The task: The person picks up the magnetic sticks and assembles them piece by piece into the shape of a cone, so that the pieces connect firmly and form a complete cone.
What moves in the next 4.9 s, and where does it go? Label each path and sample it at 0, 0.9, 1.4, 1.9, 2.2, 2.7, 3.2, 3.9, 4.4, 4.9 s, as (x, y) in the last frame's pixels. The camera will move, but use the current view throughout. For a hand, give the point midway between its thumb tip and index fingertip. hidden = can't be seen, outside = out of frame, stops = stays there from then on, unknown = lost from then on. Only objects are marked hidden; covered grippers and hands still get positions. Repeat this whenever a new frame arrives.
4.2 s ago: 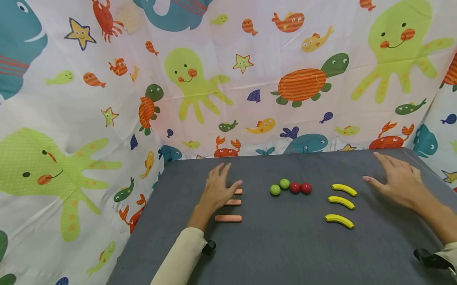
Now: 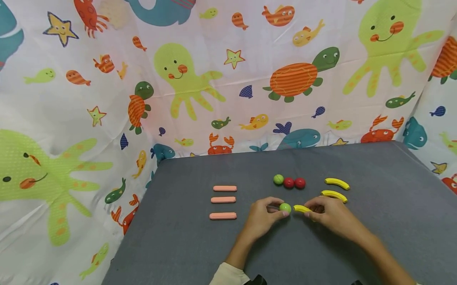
green magnetic ball: (285, 209) (287, 213) (289, 211) (289, 213) (291, 213) (294, 211) (296, 213) (298, 217) stops
curved yellow magnetic stick: (307, 210) (305, 218) (306, 223) (301, 229) (300, 230) (292, 227) (283, 221) stops
left hand: (288, 206) (290, 211) (286, 210) (286, 211) (290, 214) (289, 222) (278, 212) (284, 213) (288, 219) (289, 222)
right hand: (304, 211) (303, 216) (301, 214) (291, 208) (290, 210) (293, 210) (295, 213) (299, 208) (314, 193) (324, 192)

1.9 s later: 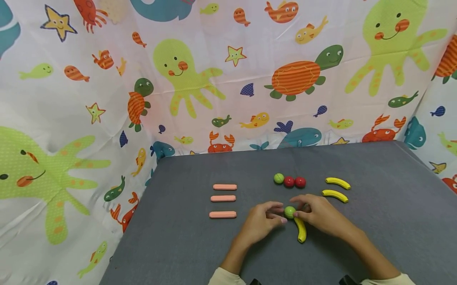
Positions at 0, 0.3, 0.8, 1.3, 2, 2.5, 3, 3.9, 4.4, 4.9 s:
green magnetic ball: (290, 212) (292, 212) (295, 210) (297, 213) (299, 217) (299, 218) (299, 217) (299, 218) (300, 219) (301, 221)
curved yellow magnetic stick: (301, 229) (301, 230) (293, 226) (284, 220) (284, 222) (284, 223) (284, 224) (285, 225) stops
curved yellow magnetic stick: (336, 194) (336, 194) (336, 194) (336, 194) (336, 194) (336, 194) (334, 193) (337, 202) (328, 202) (319, 204)
left hand: (286, 211) (290, 213) (290, 222) (279, 211) (285, 213) (288, 218) (289, 222) (290, 223) stops
right hand: (291, 207) (291, 210) (294, 209) (295, 212) (299, 208) (315, 193) (325, 192) (333, 199) (324, 199) (315, 200)

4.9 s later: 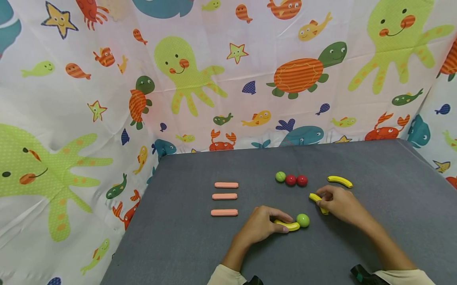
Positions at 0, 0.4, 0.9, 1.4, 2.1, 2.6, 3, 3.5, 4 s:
green magnetic ball: (303, 220) (303, 220) (304, 220) (304, 221) (307, 221) (311, 220) stops
curved yellow magnetic stick: (288, 226) (288, 227) (289, 227) (289, 227) (294, 231) (304, 236) (311, 237) stops
curved yellow magnetic stick: (321, 203) (314, 205) (310, 206) (310, 207) (307, 205) (304, 205) stops
left hand: (292, 224) (293, 225) (293, 225) (293, 225) (288, 224) (296, 233) (302, 236) (299, 225) (286, 189)
right hand: (317, 199) (310, 200) (307, 201) (306, 202) (305, 203) (304, 204) (301, 203) stops

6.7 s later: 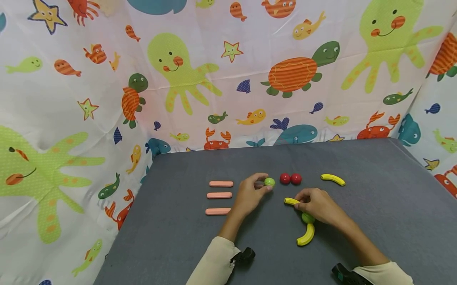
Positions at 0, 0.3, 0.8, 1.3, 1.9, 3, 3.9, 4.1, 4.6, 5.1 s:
green magnetic ball: (308, 218) (308, 218) (307, 219) (305, 220) (304, 221) (305, 221) (305, 221) (305, 222) (307, 226) (305, 232)
green magnetic ball: (269, 183) (270, 190) (274, 199) (275, 200) (278, 201) (279, 201) (277, 202) (279, 202) (288, 199) (297, 202)
curved yellow magnetic stick: (308, 235) (308, 235) (304, 237) (300, 237) (301, 239) (301, 238) (302, 238) (302, 239) (297, 239) (288, 233)
curved yellow magnetic stick: (296, 203) (297, 203) (297, 203) (297, 204) (296, 204) (296, 205) hidden hidden (306, 213) (309, 216)
left hand: (272, 181) (274, 189) (277, 197) (278, 199) (280, 199) (281, 197) (298, 242) (296, 240) (292, 239) (281, 225)
right hand: (296, 204) (296, 203) (296, 204) (295, 205) (294, 205) (291, 203) (277, 198) (278, 197) (285, 197) (293, 200)

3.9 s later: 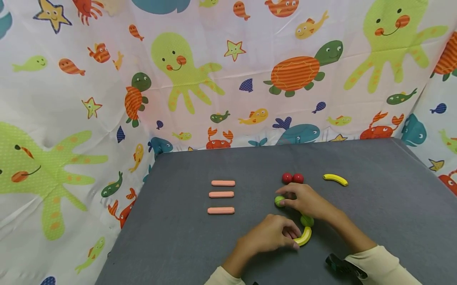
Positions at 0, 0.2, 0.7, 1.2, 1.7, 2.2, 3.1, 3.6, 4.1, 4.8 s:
green magnetic ball: (307, 221) (307, 222) (309, 226) (307, 231) (300, 234) (282, 228) (269, 220) hidden hidden hidden
green magnetic ball: (279, 201) (281, 201) (290, 199) (299, 201) (303, 205) (305, 210) (300, 218) stops
curved yellow magnetic stick: (304, 237) (304, 239) (299, 238) (290, 233) (283, 231) (271, 217) (265, 207) stops
curved yellow magnetic stick: hidden hidden (308, 213) (311, 216) (310, 223) (300, 226) (287, 228) (286, 228) (291, 229) (292, 226)
left hand: (301, 241) (298, 240) (294, 238) (283, 224) (279, 219) (272, 205) (270, 195) (289, 204) (298, 214) (299, 218)
right hand: (279, 197) (280, 197) (287, 197) (295, 200) (298, 204) (303, 210) (301, 216) (314, 190) (324, 175) (331, 174)

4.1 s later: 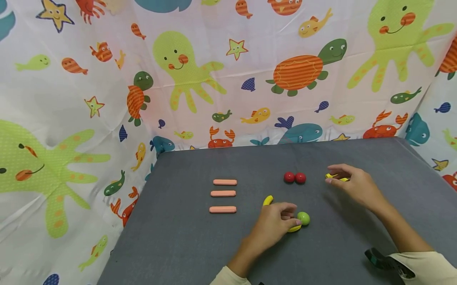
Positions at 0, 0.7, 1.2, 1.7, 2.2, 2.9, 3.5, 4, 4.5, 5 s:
green magnetic ball: hidden hidden hidden hidden hidden hidden hidden (275, 221) (274, 221) (283, 226)
curved yellow magnetic stick: (267, 202) (267, 202) (267, 202) (267, 202) (267, 202) (267, 202) (267, 202) (269, 204) (270, 206) (273, 213)
curved yellow magnetic stick: (338, 178) (337, 177) (337, 183) (338, 186) (331, 192) (315, 204) (313, 206) (313, 207) (311, 206) (307, 201)
left hand: (300, 214) (302, 218) (301, 219) (302, 219) (301, 218) (302, 221) (302, 221) (283, 200) (274, 202) (276, 204)
right hand: (326, 174) (334, 173) (334, 180) (335, 185) (328, 189) (312, 200) (309, 201) stops

